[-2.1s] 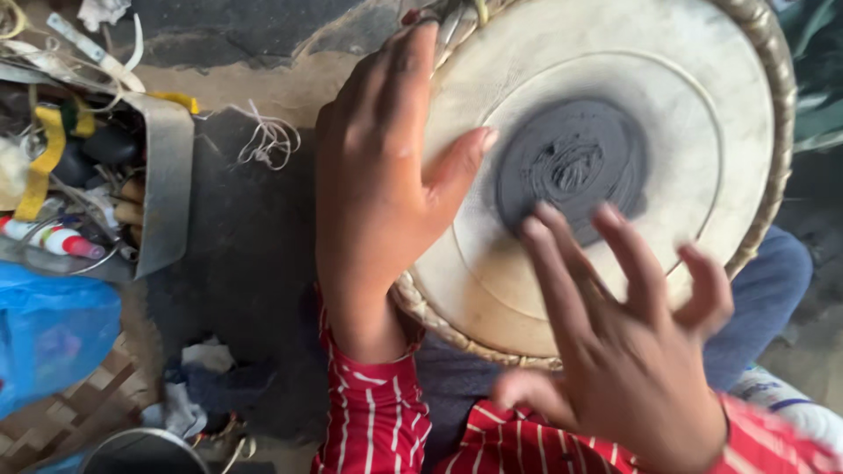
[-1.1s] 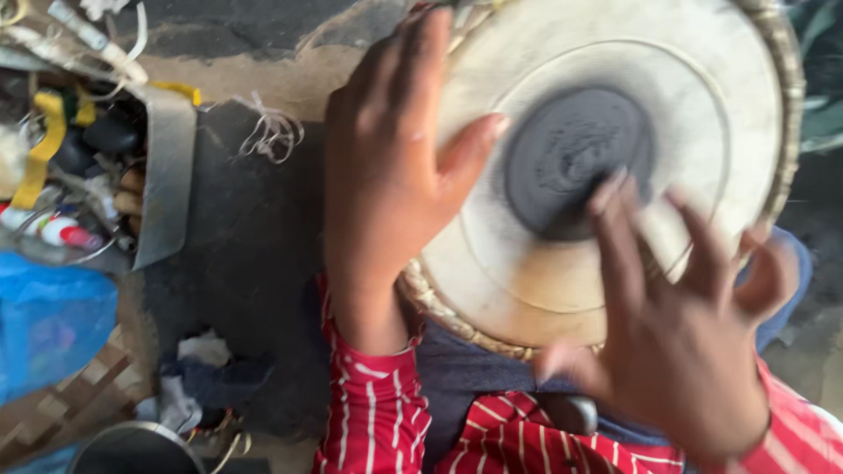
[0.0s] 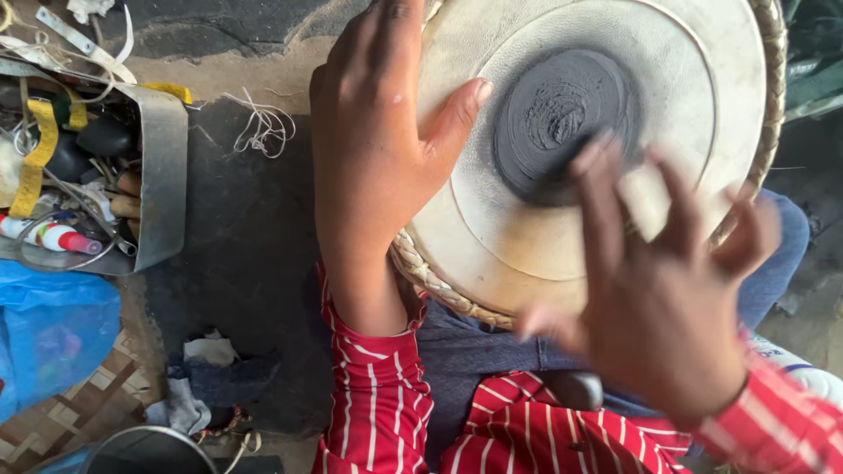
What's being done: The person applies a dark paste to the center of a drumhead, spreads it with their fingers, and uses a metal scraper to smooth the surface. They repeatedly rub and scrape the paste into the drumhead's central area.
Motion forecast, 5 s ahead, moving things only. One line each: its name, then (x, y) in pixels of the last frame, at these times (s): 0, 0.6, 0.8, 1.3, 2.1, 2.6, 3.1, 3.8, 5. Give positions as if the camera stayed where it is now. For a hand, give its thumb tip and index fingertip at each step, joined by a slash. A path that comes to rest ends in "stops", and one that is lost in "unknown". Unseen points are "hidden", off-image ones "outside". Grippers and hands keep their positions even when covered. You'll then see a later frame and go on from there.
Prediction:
tabla drum: (582, 132) (578, 139) (580, 138) (575, 144) (602, 89) (599, 132) (592, 136) (600, 138) (603, 147)
left hand: (476, 83)/outside (474, 89)/outside (465, 90)/outside (461, 87)/outside (465, 84)/(389, 59) (481, 76)/outside (494, 67)/outside (499, 67)/outside (483, 83)/outside
right hand: (489, 292)/(579, 134) (503, 244)/(584, 98) (466, 322)/(532, 151) (469, 271)/(539, 107) (723, 97)/(831, 3) (659, 247)/(691, 125) (527, 286)/(604, 128) (522, 269)/(608, 132) (537, 284)/(647, 160)

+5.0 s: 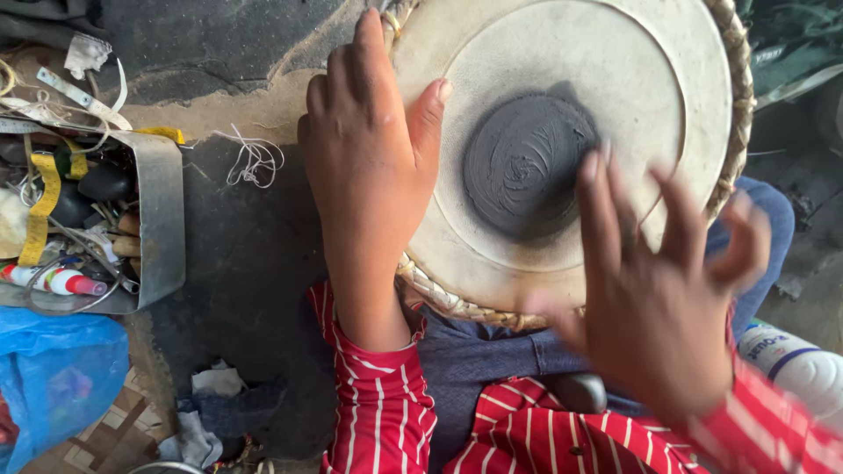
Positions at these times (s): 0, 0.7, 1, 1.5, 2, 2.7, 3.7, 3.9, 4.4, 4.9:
tabla drum: (560, 138) (543, 102) (534, 115) (527, 116) (533, 116) (523, 126) (568, 137) (568, 136) (577, 141) (578, 135)
left hand: (441, 89)/(369, 17) (480, 196)/(449, 219) (428, 91)/(324, 23) (415, 102)/(316, 47) (418, 96)/(320, 38) (404, 104)/(312, 43) (431, 77)/(382, 9) (441, 93)/(384, 26) stops
right hand: (515, 278)/(606, 148) (696, 65)/outside (651, 136)/(709, 41) (536, 254)/(568, 107) (507, 282)/(578, 105) (505, 237)/(586, 81) (704, 145)/(837, 33) (631, 242)/(660, 143) (557, 263)/(635, 102) (525, 324)/(588, 148)

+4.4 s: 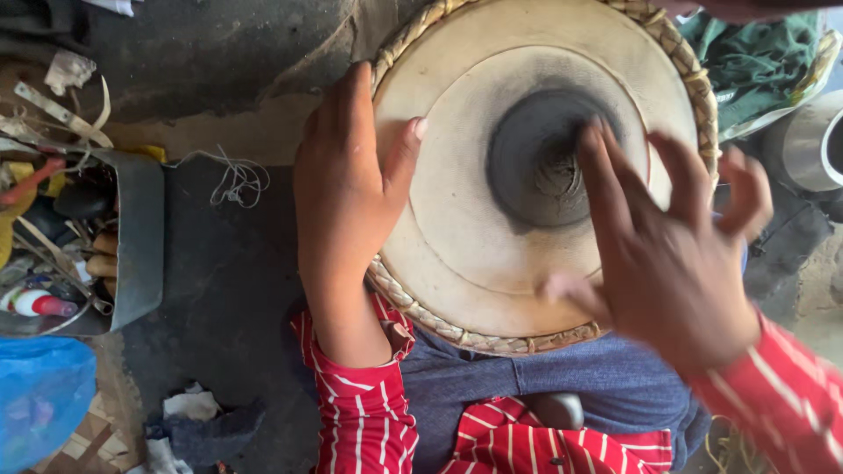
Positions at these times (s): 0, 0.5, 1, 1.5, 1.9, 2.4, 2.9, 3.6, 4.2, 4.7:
tabla drum: (537, 171) (537, 166) (530, 168) (530, 167) (521, 170) (527, 168) (538, 146) (530, 151) stops
left hand: (419, 126)/(364, 66) (419, 127)/(360, 64) (410, 123)/(351, 63) (412, 120)/(352, 57) (402, 125)/(346, 63) (401, 132)/(348, 71) (415, 224)/(356, 197) (430, 140)/(381, 43) stops
right hand: (521, 282)/(587, 138) (491, 339)/(546, 178) (467, 292)/(526, 150) (499, 234)/(573, 106) (487, 249)/(560, 112) (519, 306)/(586, 183) (656, 162)/(805, 93) (534, 328)/(515, 201) (475, 256)/(511, 93) (474, 291)/(537, 126)

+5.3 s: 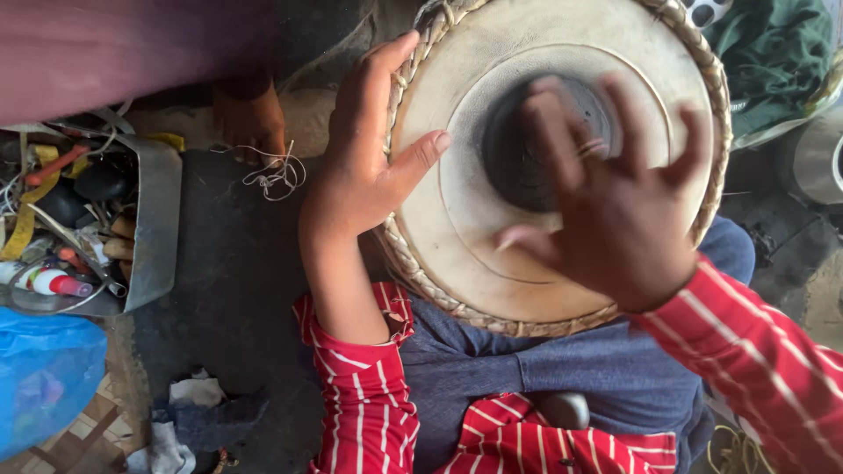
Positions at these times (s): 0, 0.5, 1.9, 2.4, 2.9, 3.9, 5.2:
tabla drum: (553, 158) (557, 138) (546, 132) (551, 140) (548, 141) (550, 136) (540, 144)
left hand: (447, 135)/(409, 52) (436, 126)/(382, 54) (421, 89)/(365, 15) (429, 90)/(375, 15) (426, 94)/(373, 19) (430, 86)/(376, 11) (416, 89)/(367, 19)
right hand: (478, 246)/(543, 103) (618, 252)/(709, 205) (469, 275)/(546, 112) (445, 347)/(506, 170) (497, 335)/(538, 208) (482, 250)/(556, 111) (496, 317)/(543, 162)

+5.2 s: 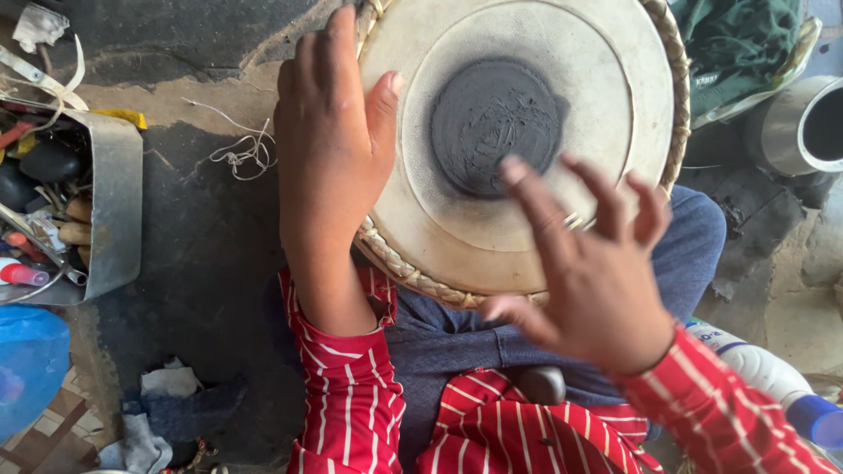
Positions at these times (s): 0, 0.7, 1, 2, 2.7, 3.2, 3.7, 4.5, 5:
tabla drum: (511, 132) (525, 126) (529, 124) (521, 112) (444, 147) (476, 190) stops
flat metal scraper: hidden hidden hidden hidden hidden hidden hidden (672, 303) (651, 287)
black polishing stone: (540, 386) (540, 386) (540, 386) (540, 386) (540, 386) (540, 386) (540, 386) (540, 386) (594, 353)
left hand: (392, 81)/(342, 14) (409, 73)/(356, 1) (410, 76)/(358, 5) (406, 66)/outside (321, 147)/(299, 84) (388, 245)/(385, 201) (667, 356)/(656, 289) (603, 292)/(625, 283) (570, 283)/(600, 271)
right hand: (472, 293)/(512, 149) (451, 226)/(478, 91) (500, 282)/(546, 158) (460, 273)/(516, 119) outside (657, 177)/(661, 164) (697, 293)/(695, 302) (597, 384)/(597, 362) (527, 398)/(499, 382)

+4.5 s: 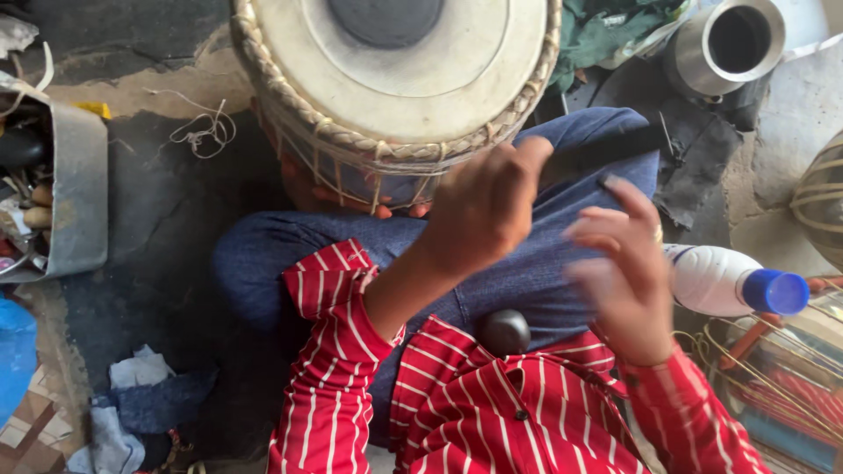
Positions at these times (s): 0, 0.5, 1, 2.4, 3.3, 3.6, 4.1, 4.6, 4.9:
flat metal scraper: (593, 153) (562, 129) (536, 116) (591, 238) (673, 203) (678, 228) (625, 192) (610, 160) (620, 156)
black polishing stone: (503, 332) (560, 287) (611, 247) (639, 205) hidden hidden hidden hidden hidden
left hand: (531, 165)/(543, 140) (493, 154)/(508, 118) (472, 146)/(485, 110) (538, 239)/(541, 219) (561, 186)/(572, 170) (569, 196)/(585, 182) (545, 189)/(558, 172) (527, 158)/(538, 147) (543, 161)/(546, 143)
right hand: (558, 285)/(551, 257) (509, 344)/(476, 331) (604, 274)/(625, 230) (671, 295)/(627, 286) (753, 425)/(741, 417) (768, 335)/(783, 312) (762, 274)/(771, 231) (743, 291)/(686, 277) (588, 304)/(555, 272)

